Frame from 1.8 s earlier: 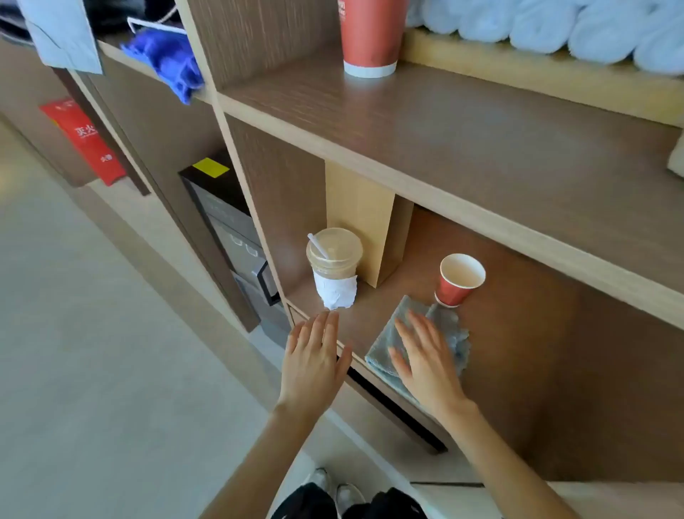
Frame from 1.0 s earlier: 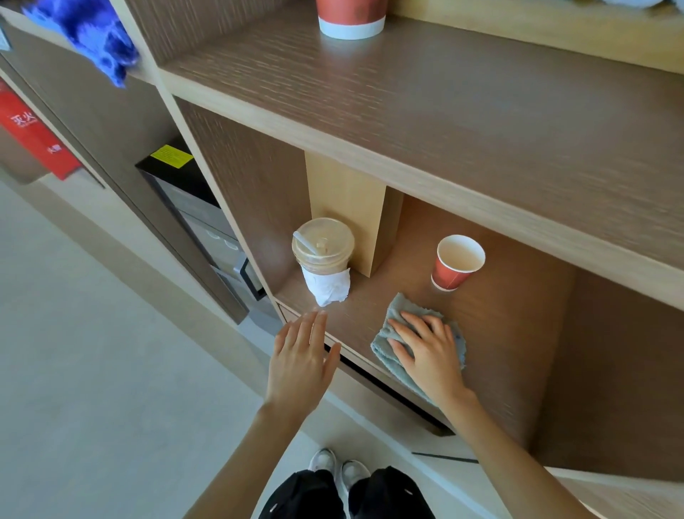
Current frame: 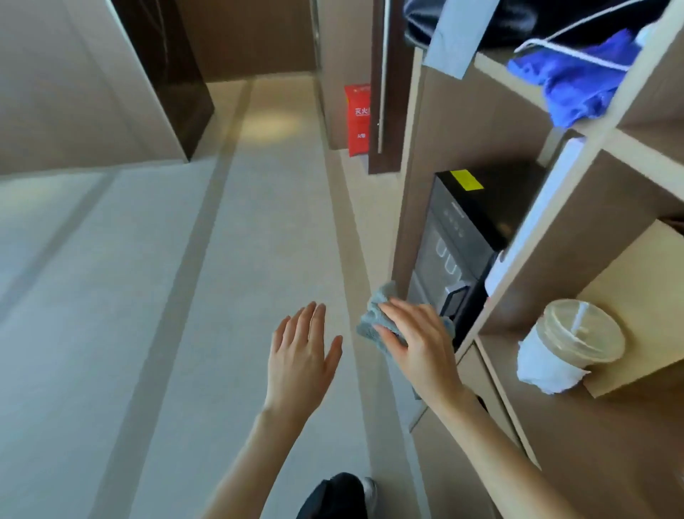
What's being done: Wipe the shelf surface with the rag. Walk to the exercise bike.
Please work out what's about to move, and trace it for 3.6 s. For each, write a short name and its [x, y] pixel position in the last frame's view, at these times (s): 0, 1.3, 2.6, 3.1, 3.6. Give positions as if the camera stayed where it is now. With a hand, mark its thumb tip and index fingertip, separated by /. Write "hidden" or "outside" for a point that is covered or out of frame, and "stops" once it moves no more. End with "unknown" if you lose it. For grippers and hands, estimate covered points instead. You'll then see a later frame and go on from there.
grey-green cleaning rag: [393, 319] outside outside outside outside
left hand: [336, 336]/[318, 314] outside outside outside outside
right hand: [378, 323]/[384, 304] outside outside outside outside

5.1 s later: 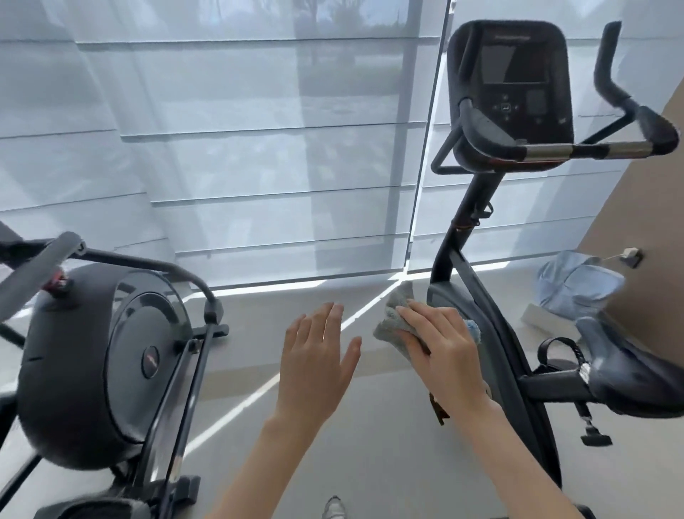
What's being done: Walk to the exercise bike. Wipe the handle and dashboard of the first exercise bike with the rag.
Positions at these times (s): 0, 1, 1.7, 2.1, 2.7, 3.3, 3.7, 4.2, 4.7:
grey-green cleaning rag: [408, 321] [390, 132] [421, 100] [435, 59] [470, 37] [467, 40] [467, 44] [466, 46] [460, 64]
left hand: [354, 335]/[335, 310] [369, 138]/[363, 132] [413, 106]/[417, 100] [434, 76]/[444, 66] [454, 75]/[464, 61] stops
right hand: [401, 330]/[405, 309] [389, 133]/[391, 128] [417, 102]/[425, 98] [434, 58]/[441, 50] [471, 27]/[477, 19] [468, 26]/[478, 22] [471, 34]/[477, 23] [470, 30]/[478, 18] [464, 55]/[471, 43]

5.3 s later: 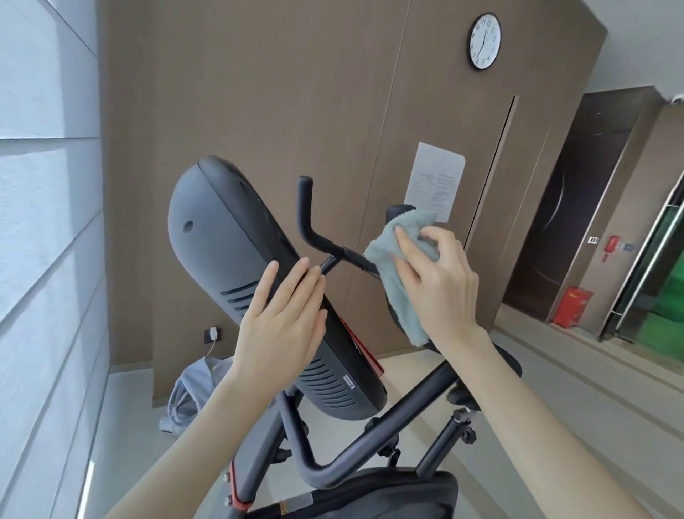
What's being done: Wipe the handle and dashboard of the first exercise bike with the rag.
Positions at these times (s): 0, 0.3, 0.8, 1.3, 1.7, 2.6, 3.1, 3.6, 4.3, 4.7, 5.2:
grey-green cleaning rag: [402, 273] [404, 280] [400, 300] [418, 344] [393, 245] [425, 345] [394, 245] [407, 335] [409, 293] [446, 319] [412, 268]
left hand: [317, 298]/[311, 270] [317, 299]/[309, 270] [319, 300]/[310, 270] [316, 303]/[309, 274] [316, 301]/[307, 273] [318, 300]/[309, 273] [317, 299]/[307, 272] [323, 300]/[312, 274] [327, 303]/[309, 278] [352, 298]/[330, 271] [404, 251]/[411, 204]
right hand: [401, 257]/[401, 229] [397, 271]/[392, 242] [396, 297]/[385, 269] [420, 350]/[398, 322] [387, 236]/[379, 214] [430, 347]/[402, 329] [393, 223]/[408, 191] [409, 316]/[421, 294] [412, 271]/[416, 243] [446, 298]/[439, 276] [416, 245]/[414, 204]

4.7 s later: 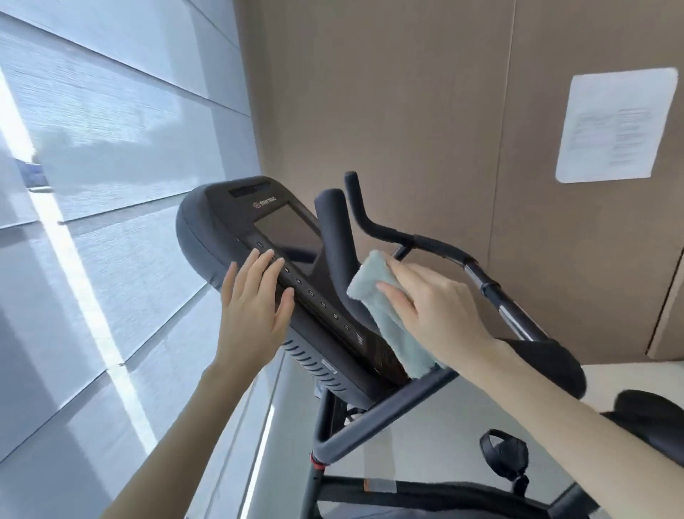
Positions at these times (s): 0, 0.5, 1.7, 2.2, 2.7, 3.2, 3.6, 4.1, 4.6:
grey-green cleaning rag: [387, 308] [343, 254] [360, 296] [350, 278] [408, 332] [352, 249] [387, 311] [403, 317] [466, 348]
left hand: [285, 286]/[278, 262] [313, 239]/[324, 189] [306, 243]/[322, 195] [305, 283]/[324, 237] [320, 311]/[337, 269] [303, 309]/[309, 256] [348, 326]/[353, 280] [349, 332]/[351, 283] [373, 339]/[365, 296]
right hand: [381, 284]/[383, 261] [333, 230]/[350, 186] [361, 305]/[366, 272] [345, 303]/[332, 258] [428, 354]/[391, 334] [341, 227]/[347, 198] [382, 306]/[374, 288] [396, 328]/[367, 298] [463, 363]/[434, 363]

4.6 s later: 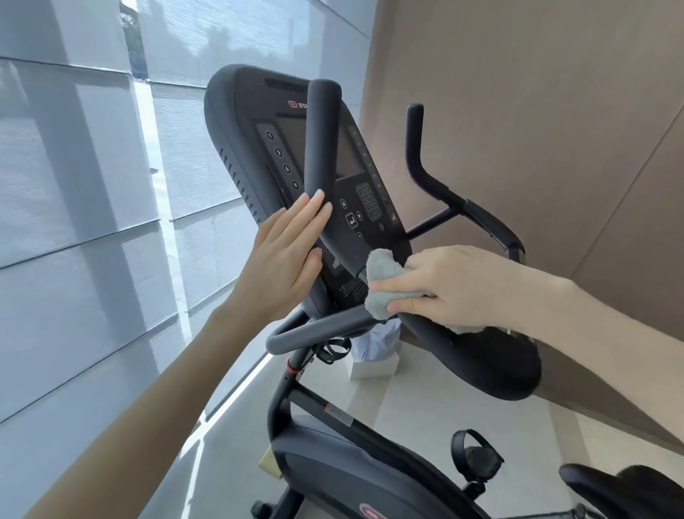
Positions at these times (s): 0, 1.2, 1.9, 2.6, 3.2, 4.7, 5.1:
grey-green cleaning rag: [395, 289] [347, 257] [374, 258] [395, 308] [466, 369] [464, 313] [479, 357]
left hand: [313, 246]/[326, 206] [302, 248]/[318, 207] [306, 265]/[328, 233] [331, 289]/[353, 249] [368, 325]/[388, 288] [371, 317]/[380, 280] [387, 335]/[399, 294]
right hand: [383, 300]/[358, 290] [353, 276]/[338, 252] [381, 266]/[357, 234] [383, 329]/[393, 294] [467, 388]/[462, 353] [461, 305]/[445, 273] [483, 368]/[463, 328]

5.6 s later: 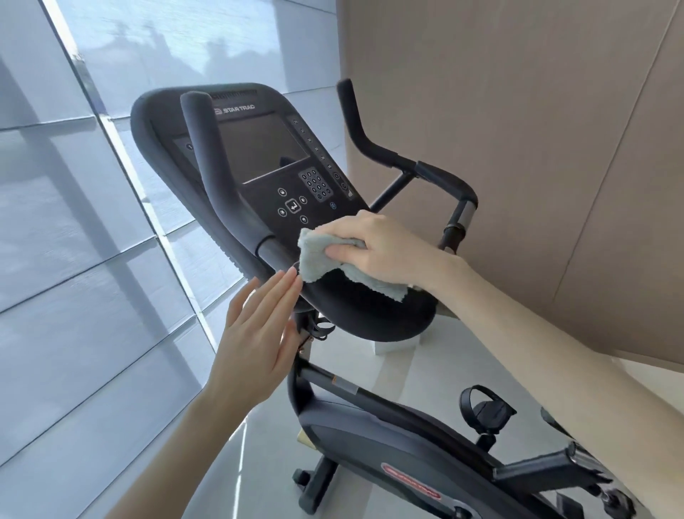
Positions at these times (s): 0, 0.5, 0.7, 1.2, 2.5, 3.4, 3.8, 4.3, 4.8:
grey-green cleaning rag: [337, 262] [379, 291] [376, 268] [264, 248] [402, 281] [427, 281] [370, 288] [450, 313] [347, 307]
left hand: [289, 313]/[298, 278] [285, 317]/[295, 279] [277, 315]/[290, 278] [226, 278]/[229, 239] [298, 302]/[307, 268] [322, 323]/[315, 287] [325, 325]/[316, 287] [321, 331]/[315, 289] [299, 336]/[297, 290]
right hand: [329, 247]/[308, 232] [379, 282]/[371, 281] [372, 254]/[352, 239] [257, 247]/[248, 227] [393, 273]/[374, 261] [409, 276]/[392, 277] [355, 281]/[361, 287] [447, 320]/[419, 306] [341, 315]/[326, 304]

